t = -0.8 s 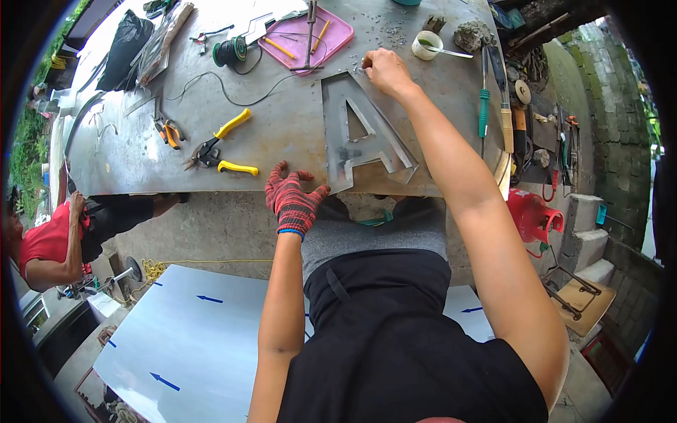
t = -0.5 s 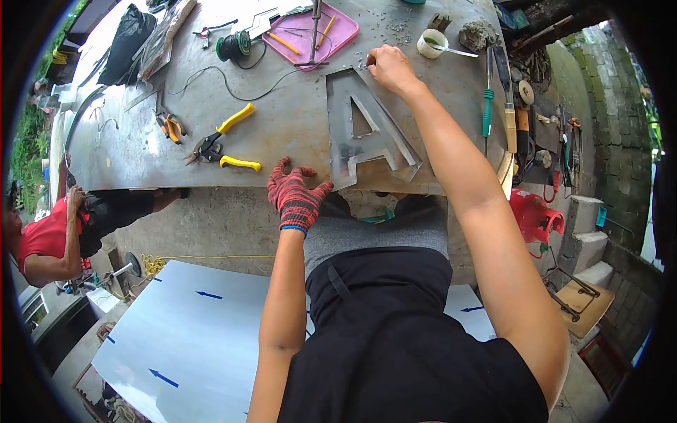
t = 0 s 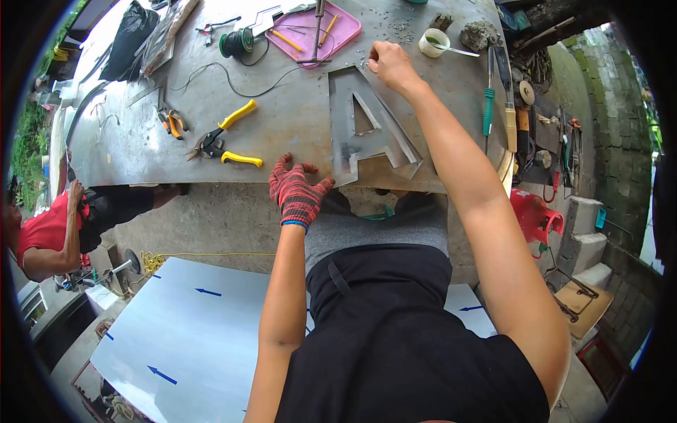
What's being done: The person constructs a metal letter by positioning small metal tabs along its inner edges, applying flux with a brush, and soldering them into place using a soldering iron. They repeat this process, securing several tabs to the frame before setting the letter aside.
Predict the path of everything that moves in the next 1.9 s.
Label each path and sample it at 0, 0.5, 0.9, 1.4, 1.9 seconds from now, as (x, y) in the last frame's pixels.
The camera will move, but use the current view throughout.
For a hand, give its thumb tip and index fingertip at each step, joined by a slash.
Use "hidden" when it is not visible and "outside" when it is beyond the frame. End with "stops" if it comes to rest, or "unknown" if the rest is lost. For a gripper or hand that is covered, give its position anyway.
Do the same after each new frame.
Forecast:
tiny metal tab: (369, 63) (346, 149) hidden hidden hidden
right hand: (369, 62)/(372, 57) (350, 147)/(348, 140) (343, 167)/(340, 162) (454, 80)/(455, 80) (456, 47)/(456, 50)

